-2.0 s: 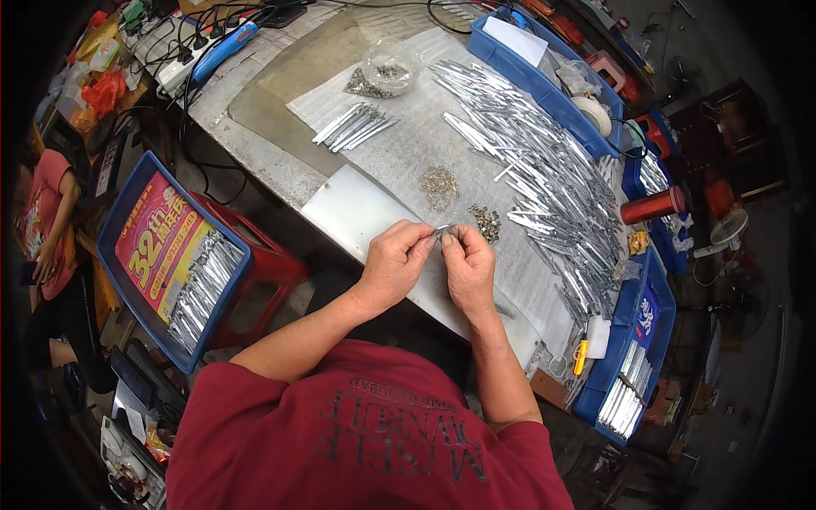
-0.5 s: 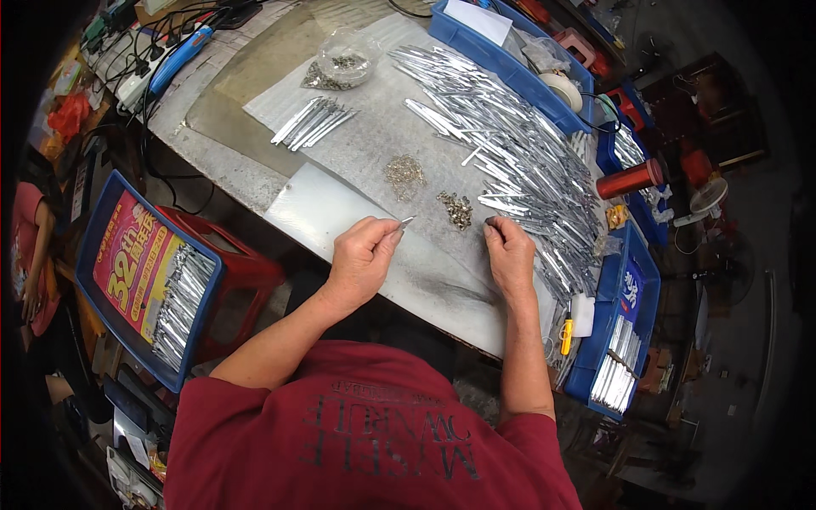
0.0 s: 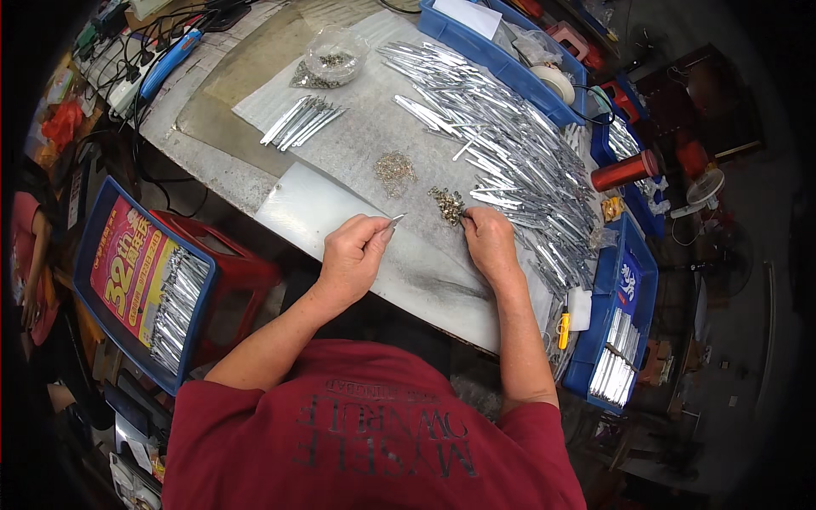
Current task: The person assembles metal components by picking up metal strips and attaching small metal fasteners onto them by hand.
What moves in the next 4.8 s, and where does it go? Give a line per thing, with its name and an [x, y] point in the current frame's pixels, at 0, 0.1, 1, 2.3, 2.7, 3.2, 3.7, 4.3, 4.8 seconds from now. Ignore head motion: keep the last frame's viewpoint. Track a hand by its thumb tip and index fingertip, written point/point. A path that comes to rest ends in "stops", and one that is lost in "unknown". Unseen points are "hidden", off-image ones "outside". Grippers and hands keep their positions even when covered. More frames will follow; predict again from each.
silver metal strip: [391, 222] [391, 223] [396, 222] [420, 245] [421, 239] [423, 240] [424, 241] [425, 244] [431, 247]
small metal fastener: hidden hidden [453, 224] [430, 236] [432, 230] [435, 228] [437, 228] hidden hidden
left hand: [388, 230]/[388, 225] [388, 231]/[388, 226] [393, 232]/[396, 221] [413, 248]/[423, 233] [412, 244]/[422, 229] [416, 246]/[426, 231] [416, 249]/[428, 234] [417, 246]/[426, 234] [423, 256]/[433, 242]
right hand: [468, 218]/[470, 217] [469, 218]/[471, 219] [451, 228]/[448, 229] [433, 238]/[422, 239] [437, 230]/[421, 237] [448, 221]/[436, 228] [443, 226]/[433, 229] [435, 235]/[432, 237] [441, 240]/[439, 242]

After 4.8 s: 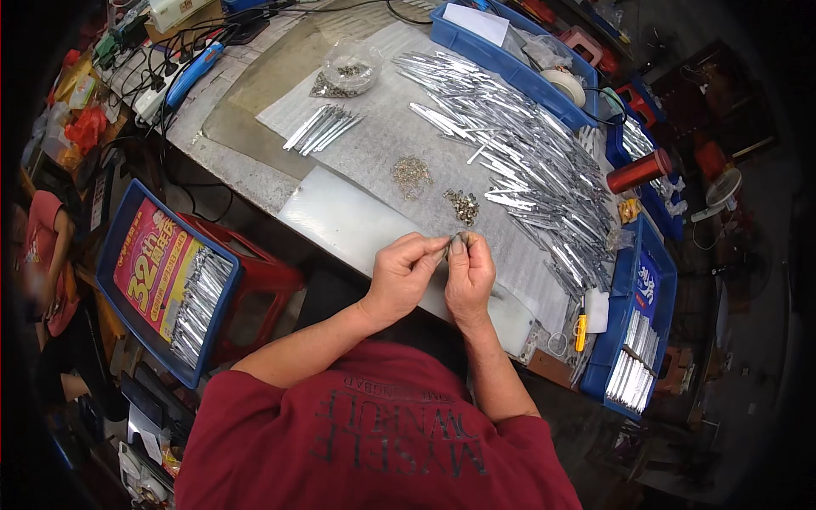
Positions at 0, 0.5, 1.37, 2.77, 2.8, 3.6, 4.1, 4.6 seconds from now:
silver metal strip: [445, 247] [453, 248] [476, 289] [320, 121] [320, 121] hidden hidden hidden
left hand: [437, 256]/[447, 241] [441, 256]/[455, 244] [452, 302]/[463, 292] [318, 129]/[321, 121] [317, 125]/[317, 116] [408, 129]/[421, 122] [427, 130]/[433, 125] [417, 140]/[413, 133]
right hand: [455, 241]/[453, 243] [473, 247]/[471, 243] [534, 259]/[531, 251] [538, 267]/[534, 260] [537, 267]/[534, 260] [526, 263]/[522, 256] stops

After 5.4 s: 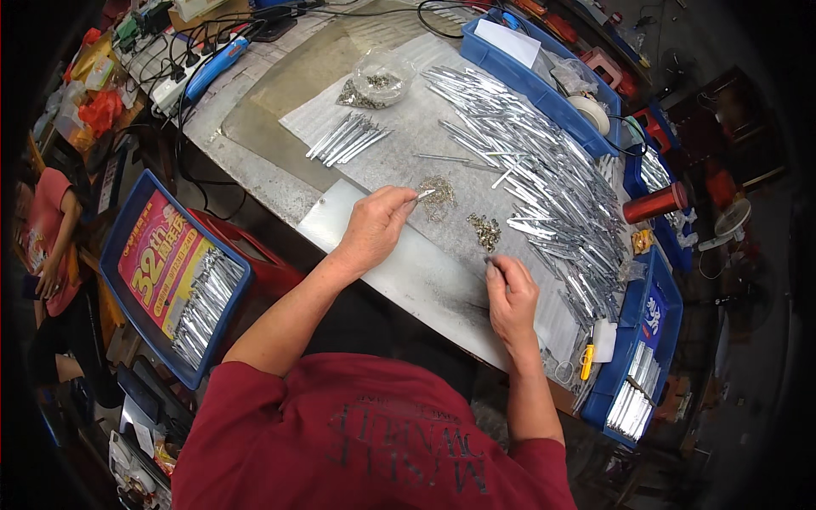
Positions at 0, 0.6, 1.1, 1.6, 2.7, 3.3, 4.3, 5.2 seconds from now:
silver metal strip: [422, 195] [426, 198] [427, 197] [426, 198] [437, 216] [449, 233] [448, 241] [450, 242]
left hand: [412, 201]/[414, 195] [418, 205]/[419, 196] [417, 204]/[419, 195] [418, 205]/[419, 196] [433, 220]/[435, 208] [441, 241]/[444, 232] [443, 248]/[445, 240] [443, 250]/[446, 244]
right hand: [492, 266]/[495, 260] [459, 219]/[457, 212] [467, 225]/[470, 223] [466, 218]/[470, 216] [463, 230]/[466, 233] [460, 237]/[458, 241] [459, 238]/[457, 240] [473, 232]/[467, 240]

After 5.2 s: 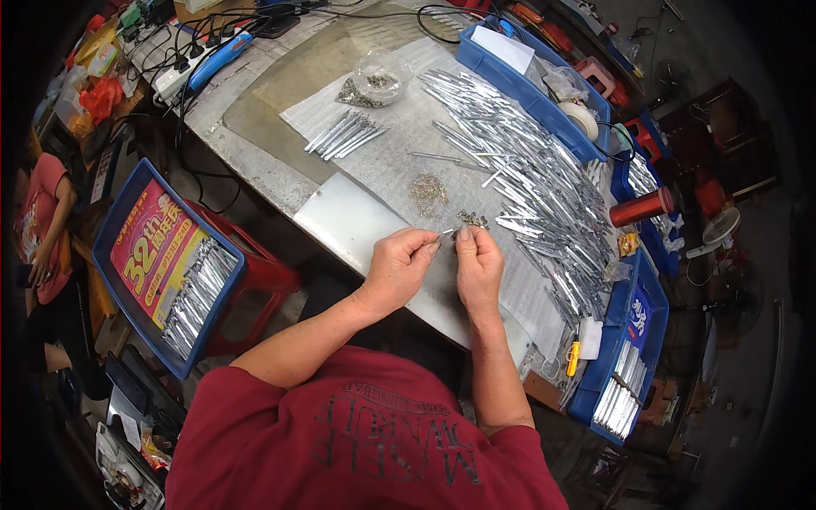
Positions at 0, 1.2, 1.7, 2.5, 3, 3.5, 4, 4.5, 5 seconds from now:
silver metal strip: [440, 236] [435, 240] [435, 238] [440, 238] [451, 246] stops
small metal fastener: hidden hidden hidden [485, 242] [463, 244] stops
left hand: [434, 243]/[436, 237] [428, 247]/[430, 242] [428, 246]/[431, 241] [433, 247]/[437, 236] [438, 253]/[451, 238] [441, 255]/[453, 240] stops
right hand: [463, 227]/[456, 235] [487, 244]/[491, 245] [491, 243]/[492, 241] [486, 244]/[484, 243] [463, 250]/[459, 247] [463, 248]/[456, 247] [465, 246]/[450, 246] [469, 241]/[453, 252] [475, 239]/[466, 242]

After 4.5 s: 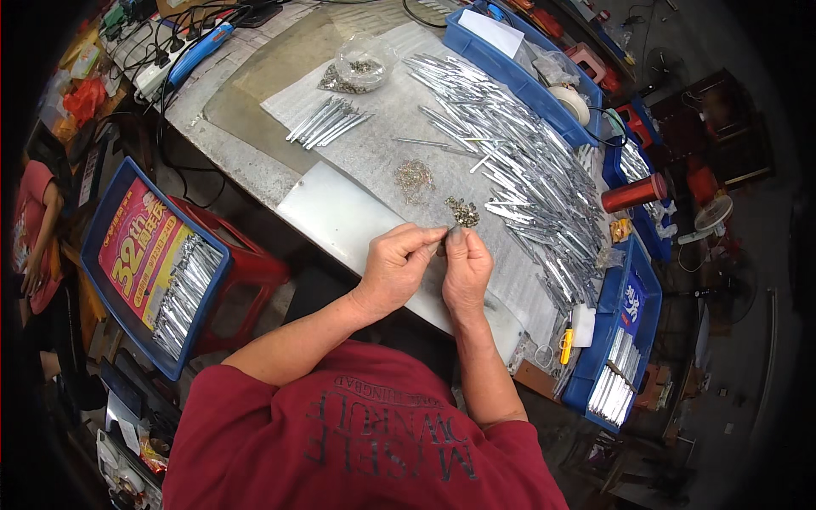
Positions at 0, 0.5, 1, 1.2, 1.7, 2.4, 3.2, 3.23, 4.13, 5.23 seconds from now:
silver metal strip: [441, 237] [443, 237] [444, 239] [444, 238] [448, 246] [460, 255] [433, 289] [436, 289] [471, 304] [329, 96]
left hand: [433, 243]/[445, 229] [434, 244]/[446, 231] [437, 246]/[448, 233] [437, 245]/[447, 231] [440, 248]/[451, 235] [454, 259]/[467, 247] [407, 301]/[428, 289] [410, 303]/[431, 291] [449, 322]/[452, 314] [324, 100]/[328, 92]
right hand: [458, 229]/[441, 240] [464, 226]/[454, 229] [462, 228]/[453, 229] [462, 230]/[458, 230] [457, 237]/[455, 240] [473, 247]/[470, 247] [524, 273]/[511, 276] [526, 273]/[514, 275] [532, 274]/[520, 275] [526, 273]/[514, 280]

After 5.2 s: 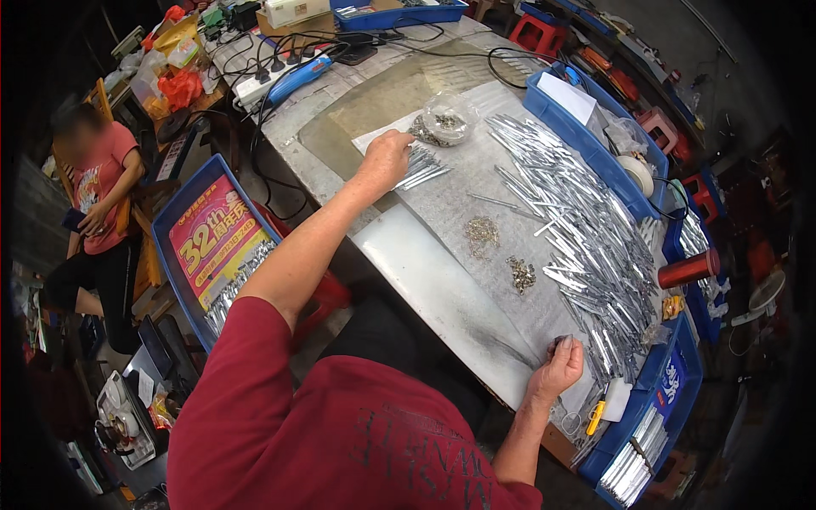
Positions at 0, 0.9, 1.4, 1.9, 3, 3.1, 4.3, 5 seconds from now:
silver metal strip: [491, 200] [494, 237] [497, 329] [489, 304] [463, 273] [463, 272] [474, 280] [474, 281]
left hand: [408, 147]/[412, 139] [472, 235]/[469, 228] [473, 327]/[474, 323] [476, 306]/[480, 298] [456, 276]/[458, 268] [456, 276]/[458, 268] [467, 285]/[473, 284] [468, 285]/[470, 283]
right hand: [569, 337]/[557, 343] [556, 335]/[548, 337] [524, 327]/[527, 318] [512, 301]/[505, 300] [502, 265]/[503, 266] [503, 265]/[503, 266] [484, 285]/[484, 285] [484, 285]/[488, 285]

